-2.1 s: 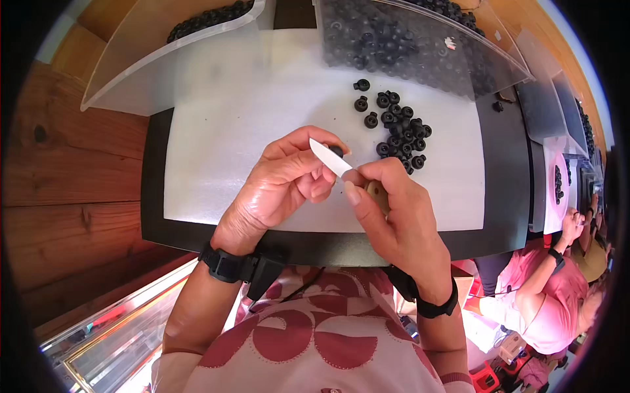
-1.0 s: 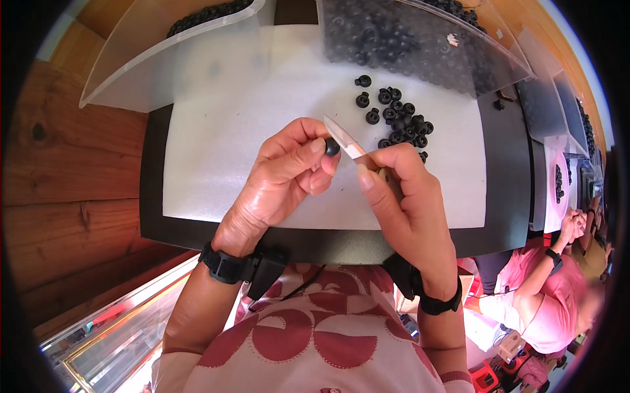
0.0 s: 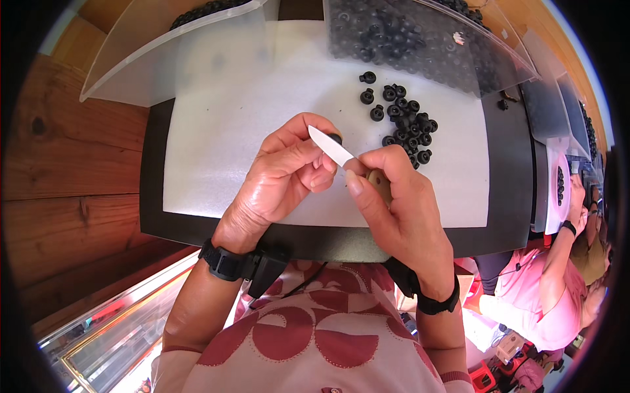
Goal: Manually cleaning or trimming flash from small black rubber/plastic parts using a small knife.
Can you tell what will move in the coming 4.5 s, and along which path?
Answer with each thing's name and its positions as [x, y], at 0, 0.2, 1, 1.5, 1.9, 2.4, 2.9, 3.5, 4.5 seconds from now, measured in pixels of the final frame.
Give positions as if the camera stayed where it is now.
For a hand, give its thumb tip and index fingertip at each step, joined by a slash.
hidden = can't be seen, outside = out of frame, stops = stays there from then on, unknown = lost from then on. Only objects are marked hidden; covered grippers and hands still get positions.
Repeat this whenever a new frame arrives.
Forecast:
small paring knife: [348, 161] [348, 160] [359, 133] [366, 127] [424, 142] [440, 155] [444, 159] [437, 152] [383, 128]
small black round part: [334, 140] [334, 140] [333, 153] [334, 149] [260, 69] hidden hidden hidden hidden
small black round part: [367, 96] [367, 96] [367, 96] [367, 96] [367, 96] [367, 96] [367, 96] [380, 98] [351, 154]
left hand: [316, 138]/[330, 133] [316, 139]/[330, 133] [321, 140]/[333, 139] [320, 140]/[333, 138] [231, 64]/[250, 58] [341, 94]/[350, 84] [348, 96]/[355, 88] [369, 106]/[372, 92] [338, 126]/[365, 158]
right hand: [353, 182]/[370, 170] [352, 181]/[369, 169] [339, 152]/[356, 159] [347, 145]/[354, 158] [395, 157]/[397, 169] [416, 174]/[415, 179] [422, 174]/[421, 177] [414, 170]/[414, 173] [362, 153]/[368, 151]

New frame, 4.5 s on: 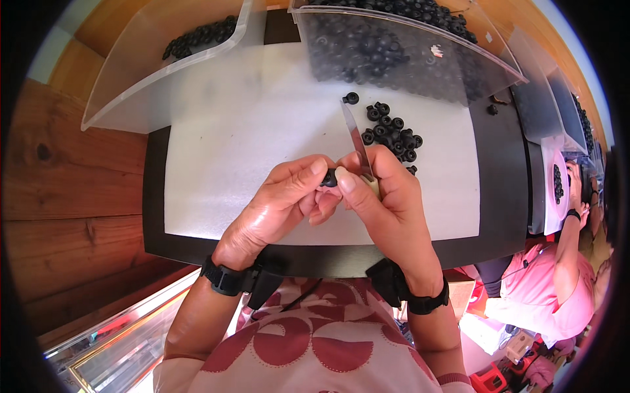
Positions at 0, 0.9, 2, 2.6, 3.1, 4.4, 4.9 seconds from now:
small paring knife: [361, 150] [344, 181] [339, 153] [346, 152] [342, 157] [345, 147] [324, 193]
small black round part: [330, 178] [320, 175] [319, 180] [320, 185] [318, 187] [315, 183] [313, 170]
left hand: [317, 152]/[347, 179] [306, 149]/[325, 177] [306, 156]/[332, 174] [308, 156]/[334, 176] [308, 155]/[330, 174] [299, 147]/[314, 189] [291, 142]/[311, 186]
right hand: [341, 176]/[348, 174] [350, 203]/[358, 191] [328, 179]/[337, 178] [331, 178]/[341, 186] [327, 183]/[335, 183] [323, 174]/[331, 175] [330, 211]/[343, 198]

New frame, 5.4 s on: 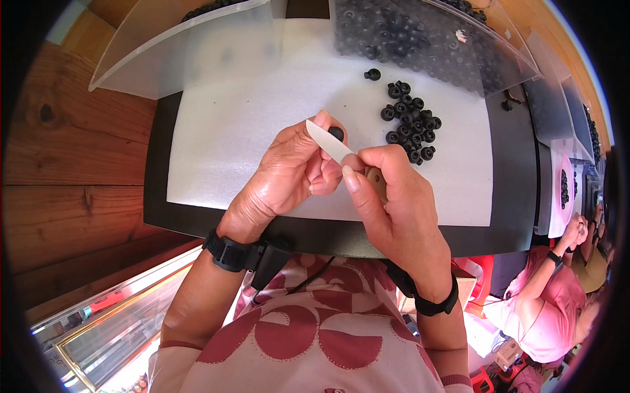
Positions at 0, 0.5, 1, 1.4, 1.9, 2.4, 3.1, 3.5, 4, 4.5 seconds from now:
small paring knife: [346, 157] [345, 156] [345, 155] [346, 155] [346, 152] [369, 130] [362, 122] [410, 124] [468, 148] [464, 165]
small black round part: [336, 134] [335, 134] [334, 133] [332, 131] [333, 130] [333, 135] [337, 152] [204, 29] hidden hidden
left hand: [311, 107]/[334, 149] [309, 109]/[334, 145] [308, 106]/[334, 143] [305, 106]/[329, 143] [307, 110]/[333, 139] [316, 105]/[333, 145] [319, 120]/[348, 157] [171, 17]/[213, 45] [310, 53]/[321, 51] [370, 86]/[364, 73]
right hand: [350, 176]/[365, 166] [347, 174]/[363, 167] [345, 172]/[361, 165] [348, 171]/[362, 163] [348, 170]/[362, 162] [373, 147]/[382, 142] [344, 143]/[353, 151] [390, 146]/[390, 152] [449, 165]/[442, 162] [448, 174]/[442, 173]

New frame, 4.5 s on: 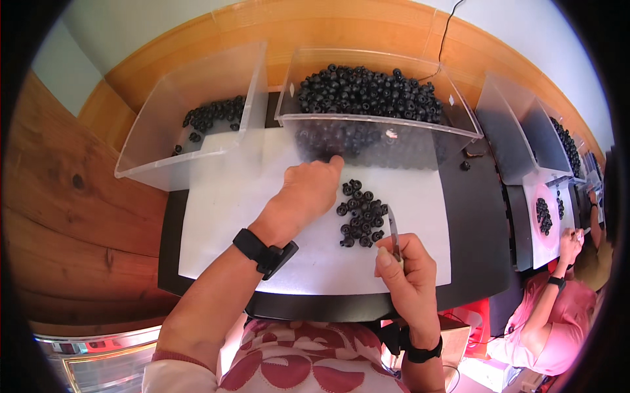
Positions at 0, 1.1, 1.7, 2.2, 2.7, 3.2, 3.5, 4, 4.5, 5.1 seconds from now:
small paring knife: [396, 244] [331, 229] [320, 229] [326, 228] [317, 224] [314, 253] [308, 257] [310, 257] [311, 257] [326, 226]
small black round part: hidden [309, 244] [301, 251] [300, 252] [297, 250] [294, 242] [297, 240] [296, 241] stops
left hand: [332, 184]/[327, 174] [298, 235]/[315, 242] [294, 238]/[309, 253] [292, 238]/[309, 251] [290, 233]/[309, 246] [282, 227]/[303, 238] [282, 223]/[301, 235] [280, 229]/[300, 239] [282, 236]/[300, 238] [286, 233]/[304, 242]
right hand: [380, 254]/[380, 252] [322, 249]/[331, 236] [305, 248]/[315, 248] [309, 243]/[316, 251] [306, 244]/[311, 246] [316, 267]/[325, 254] [313, 273]/[322, 262] [315, 272]/[323, 262] [315, 271]/[323, 264] [317, 246]/[326, 239]

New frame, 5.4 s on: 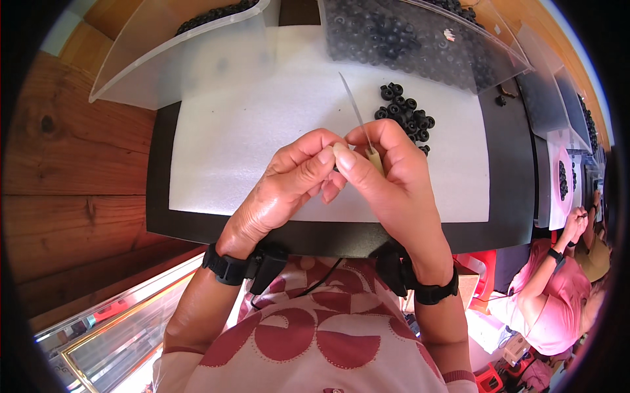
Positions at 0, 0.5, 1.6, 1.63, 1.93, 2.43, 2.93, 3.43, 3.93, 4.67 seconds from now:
small paring knife: [361, 123] [394, 133] [371, 163] [369, 163] [362, 164] [359, 161] [364, 160] [375, 129] [380, 122] [448, 169]
small black round part: [337, 164] [244, 68] [350, 133] [350, 134] [344, 131] [340, 130] [339, 142] [353, 158] [349, 154] hidden
left hand: [327, 146]/[347, 153] [221, 55]/[259, 71] [333, 117]/[348, 130] [332, 117]/[347, 129] [326, 117]/[341, 126] [321, 118]/[338, 125] [326, 124]/[341, 134] [342, 137]/[356, 152] [340, 134]/[357, 154] [251, 42]/[259, 33]
right hand: [340, 152]/[349, 148] [373, 156]/[372, 159] [377, 188]/[387, 171] [375, 191]/[386, 172] [369, 189]/[383, 173] [365, 187]/[377, 171] [368, 183]/[377, 170] [367, 157]/[367, 151] [359, 146]/[364, 147] [428, 178]/[423, 177]

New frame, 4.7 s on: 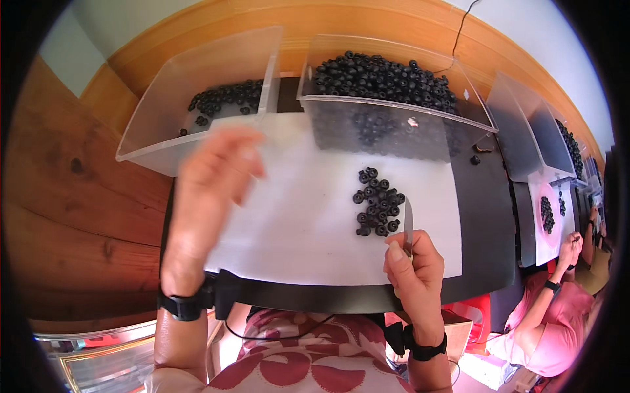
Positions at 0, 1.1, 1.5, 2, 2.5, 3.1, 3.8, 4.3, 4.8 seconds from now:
small paring knife: [408, 240] [408, 246] [355, 243] [349, 233] [340, 265] [340, 231] [342, 243] [331, 265] [332, 264]
small black round part: [358, 197] [359, 221] [337, 249] [321, 250] [314, 251] [316, 257] [321, 254] stops
left hand: [254, 154]/[259, 141] [358, 225]/[355, 220] [326, 238]/[340, 251] [311, 233]/[331, 245] [305, 231]/[321, 246] [308, 243]/[325, 250] [310, 239]/[327, 246] [306, 233]/[320, 245] [309, 240]/[324, 247]
right hand: [390, 249]/[388, 247] [395, 258]/[395, 251] [341, 260]/[344, 237] [331, 251]/[332, 245] [344, 282]/[353, 272] [322, 251]/[334, 247] [335, 262]/[347, 255] [335, 279]/[346, 270] [337, 277]/[347, 270]

